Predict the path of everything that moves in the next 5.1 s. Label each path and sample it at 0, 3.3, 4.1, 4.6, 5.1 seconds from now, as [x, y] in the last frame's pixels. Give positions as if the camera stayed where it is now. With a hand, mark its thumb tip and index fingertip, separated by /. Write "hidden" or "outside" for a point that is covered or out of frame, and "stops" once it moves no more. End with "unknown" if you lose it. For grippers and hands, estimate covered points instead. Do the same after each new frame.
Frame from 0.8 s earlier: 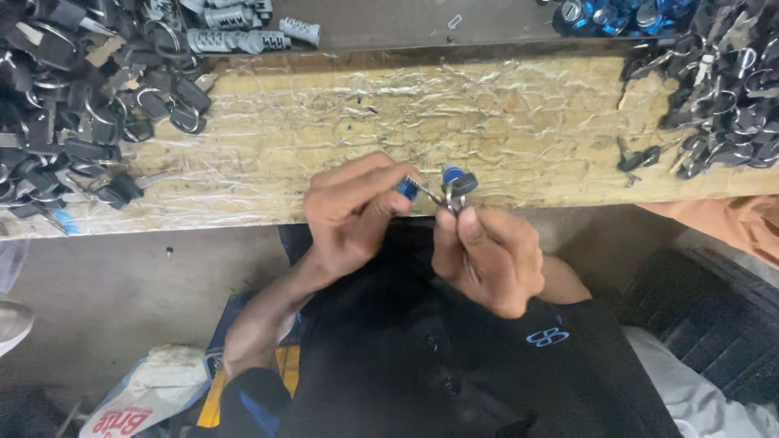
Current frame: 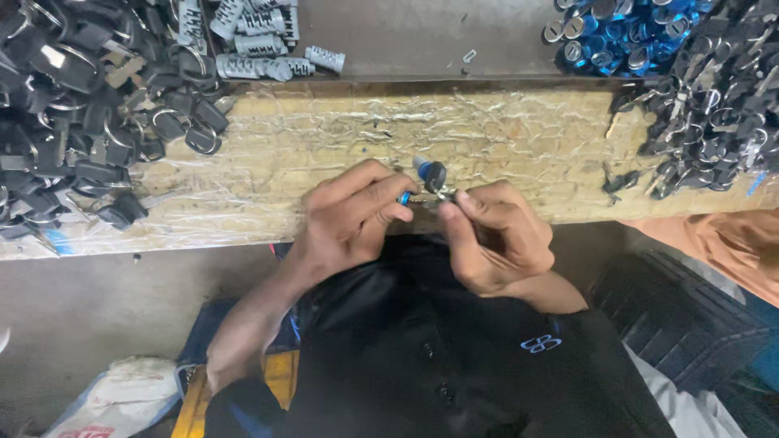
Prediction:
left hand: [407, 197]/[418, 176] [393, 131]/[393, 137] [421, 169]/[415, 168] [392, 141]/[390, 141] [384, 130]/[388, 135]
right hand: [443, 206]/[460, 203] outside [437, 164]/[461, 152] unknown

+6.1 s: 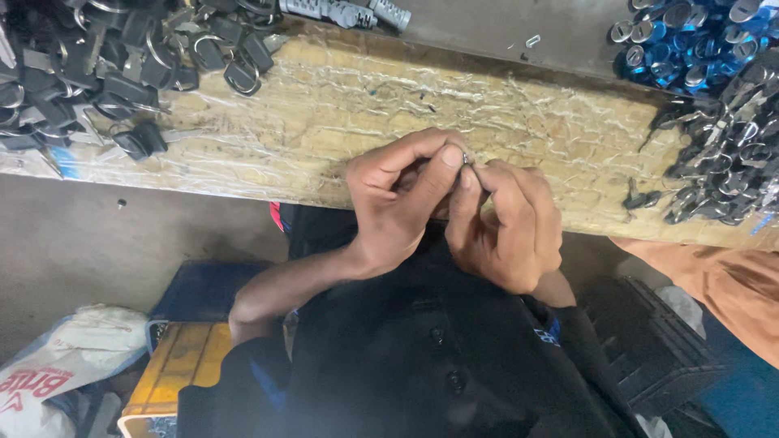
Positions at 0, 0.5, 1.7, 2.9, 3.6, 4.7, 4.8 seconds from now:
grey lock cylinder: hidden hidden hidden [473, 155] [433, 143] [434, 126] [433, 123]
left hand: [448, 156]/[459, 156] [438, 153]/[450, 152] [404, 97]/[415, 105] [469, 148]/[454, 153] [436, 141]/[436, 126] [437, 129]/[430, 118] [441, 129]/[433, 117]
right hand: [476, 158]/[489, 163] [456, 160]/[470, 161] outside [464, 163]/[487, 140] [581, 96]/[571, 91] unknown

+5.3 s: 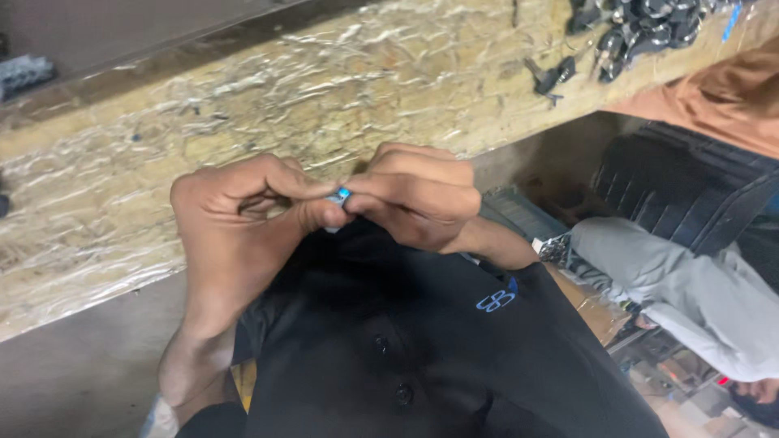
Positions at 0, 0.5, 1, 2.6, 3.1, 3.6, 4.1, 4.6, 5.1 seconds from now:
grey lock cylinder: [335, 207] [342, 185] [315, 150] [313, 84] [296, 98] stops
black-headed keys on a ring: hidden hidden hidden [331, 74] [274, 58] [279, 66] stops
blue lock cap: [344, 193] [353, 184] [318, 148] hidden hidden hidden hidden hidden hidden
left hand: [341, 199]/[326, 192] [358, 180]/[363, 167] [320, 145]/[319, 132] [338, 114]/[340, 65] [299, 105]/[279, 87] [269, 77]/[259, 67] [274, 129]/[287, 123] [244, 112]/[237, 111] [237, 131]/[245, 138]
right hand: [344, 197]/[351, 171] [360, 195]/[362, 184] outside outside unknown

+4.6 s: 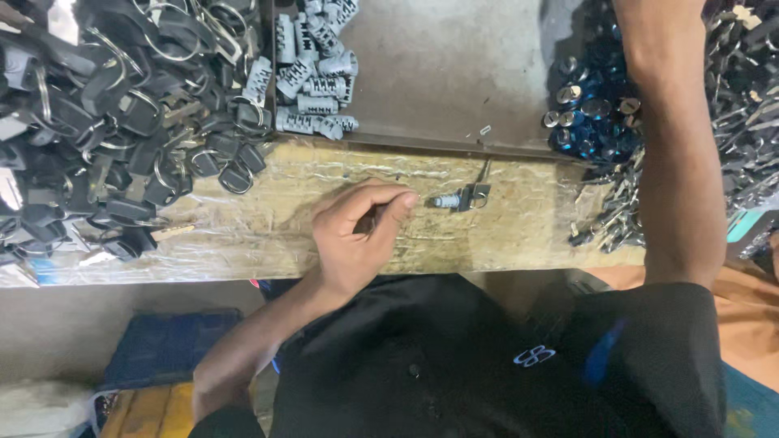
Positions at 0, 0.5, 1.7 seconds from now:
left hand: [409, 196]/[405, 194] [397, 204]/[398, 211] [449, 232]/[448, 228]

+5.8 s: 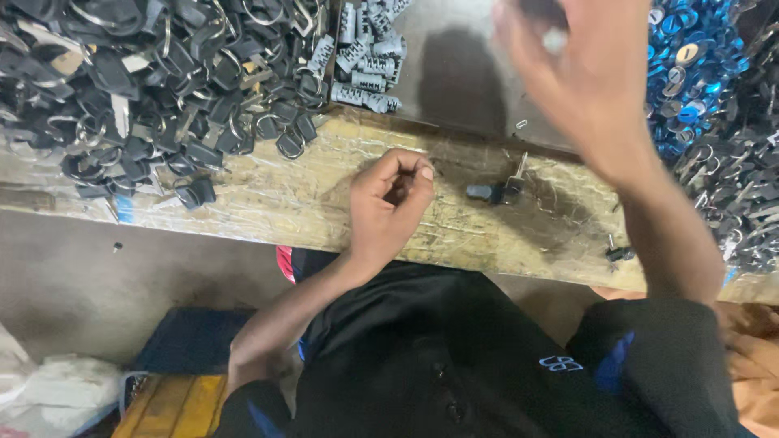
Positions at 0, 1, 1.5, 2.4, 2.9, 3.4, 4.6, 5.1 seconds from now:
grey lock cylinder: hidden hidden hidden [499, 208] [492, 223] [486, 224] [441, 211] [441, 192]
tiny metal lock part: hidden [479, 234] [449, 196] hidden hidden hidden hidden hidden
left hand: [433, 175]/[430, 180] [463, 223]/[471, 220] [441, 197]/[446, 192] [458, 194]/[467, 204] [474, 216]/[478, 224] [475, 214]/[476, 218] [437, 207]/[434, 198] [439, 192]/[440, 183]

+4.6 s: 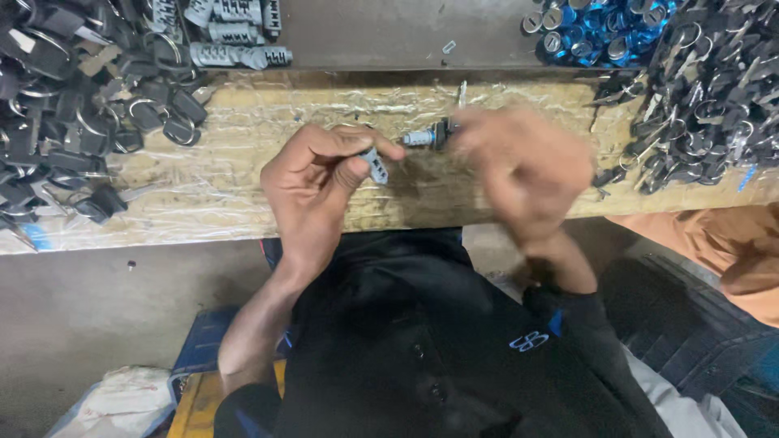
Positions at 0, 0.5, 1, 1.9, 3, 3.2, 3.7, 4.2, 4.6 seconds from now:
black-headed keys on a ring: [450, 127] [450, 127] [450, 127] [450, 127] [404, 188] [406, 173] hidden hidden hidden
grey lock cylinder: [375, 167] [377, 145] [375, 140] [436, 214] [376, 181] [390, 169] hidden hidden hidden
blue lock cap: hidden hidden hidden [450, 211] [382, 180] [393, 167] hidden hidden hidden
left hand: [369, 163]/[365, 154] [376, 145]/[372, 135] [374, 139]/[372, 131] [445, 218]/[455, 206] [374, 187]/[393, 170] [390, 166]/[391, 153] [379, 136]/[381, 137] [385, 135]/[384, 139] [393, 169]/[404, 168]

